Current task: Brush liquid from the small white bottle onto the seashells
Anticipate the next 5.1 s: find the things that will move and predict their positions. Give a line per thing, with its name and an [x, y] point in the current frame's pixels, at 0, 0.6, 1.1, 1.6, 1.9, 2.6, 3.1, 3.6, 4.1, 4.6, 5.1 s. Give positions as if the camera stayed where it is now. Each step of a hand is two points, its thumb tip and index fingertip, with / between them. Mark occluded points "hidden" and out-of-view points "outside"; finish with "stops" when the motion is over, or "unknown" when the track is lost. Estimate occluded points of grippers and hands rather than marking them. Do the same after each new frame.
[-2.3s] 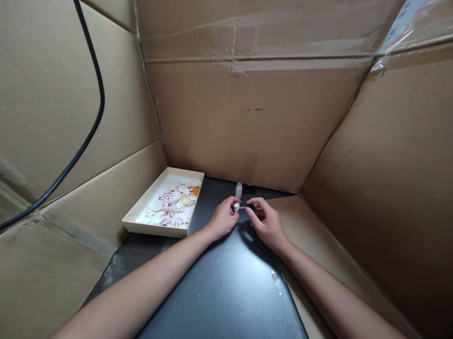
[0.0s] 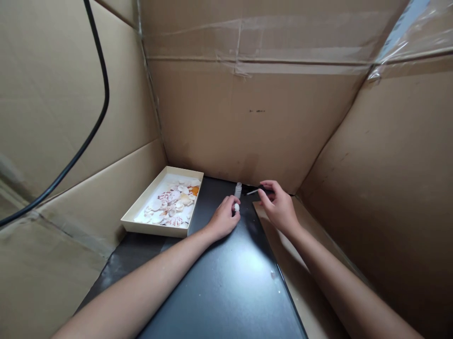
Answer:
black-capped applicator brush: [260, 189] [244, 177] [241, 182] [249, 170] [258, 203] [254, 205] [254, 208] [253, 209] stops
right hand: [258, 190]/[259, 186] [243, 179]/[241, 174] [239, 184]/[237, 177] [249, 170]/[250, 164] [256, 199]/[259, 198] [250, 208]/[254, 206] [249, 209]/[252, 208] [248, 209]/[251, 208] stops

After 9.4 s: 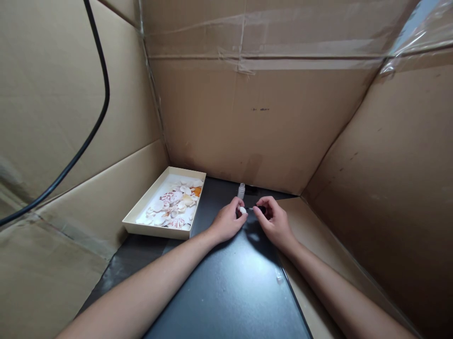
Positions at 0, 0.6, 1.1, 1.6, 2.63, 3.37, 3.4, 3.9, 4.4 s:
black-capped applicator brush: [259, 209] [258, 209] [259, 209] [261, 192] [249, 181] stops
cream tray of seashells: [168, 202] [168, 202] [168, 202] [168, 202] [168, 202] [169, 204] [170, 204] [183, 208] [182, 193]
left hand: [246, 214]/[244, 209] [244, 215]/[244, 208] [243, 215]/[245, 210] [239, 205]/[244, 200] unknown
right hand: [256, 208]/[258, 208] [256, 208]/[256, 210] [255, 208]/[257, 209] [261, 192]/[264, 188] [247, 182]/[246, 177] stops

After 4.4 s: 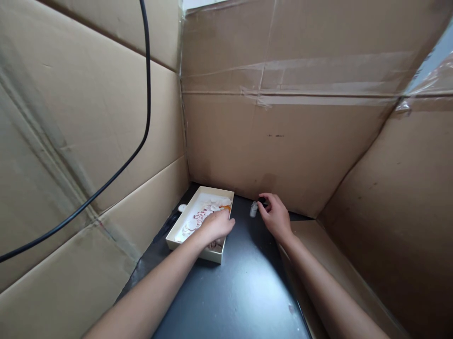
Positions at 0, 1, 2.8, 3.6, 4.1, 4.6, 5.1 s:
left hand: [229, 220]/[228, 221] [227, 218]/[227, 208] [189, 189]/[185, 187] [204, 202]/[205, 201] [207, 207]/[206, 201] [208, 202]/[207, 202] [232, 194]/[226, 199]

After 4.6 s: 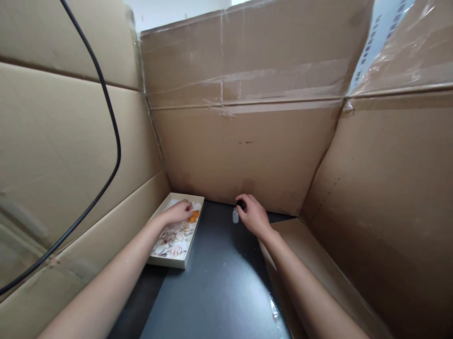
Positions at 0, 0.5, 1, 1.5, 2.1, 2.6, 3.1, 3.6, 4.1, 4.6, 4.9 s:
black-capped applicator brush: [241, 203] [241, 201] [243, 205] [251, 236] [251, 241] [250, 243] [248, 245] [250, 243] stops
small white seashell: hidden [206, 204] [227, 226] [236, 243] stops
left hand: [191, 215]/[190, 216] [211, 206]/[205, 212] [233, 231]/[228, 232] [244, 249]/[236, 248] [244, 250]/[237, 249] [241, 246]/[238, 243] [240, 246]/[242, 242] [241, 244]/[243, 241] [238, 243]/[238, 240] stops
right hand: [239, 207]/[236, 201] [240, 205]/[237, 199] [242, 208]/[241, 202] [251, 237]/[254, 231] [250, 242]/[252, 239] [248, 243]/[250, 241] stops

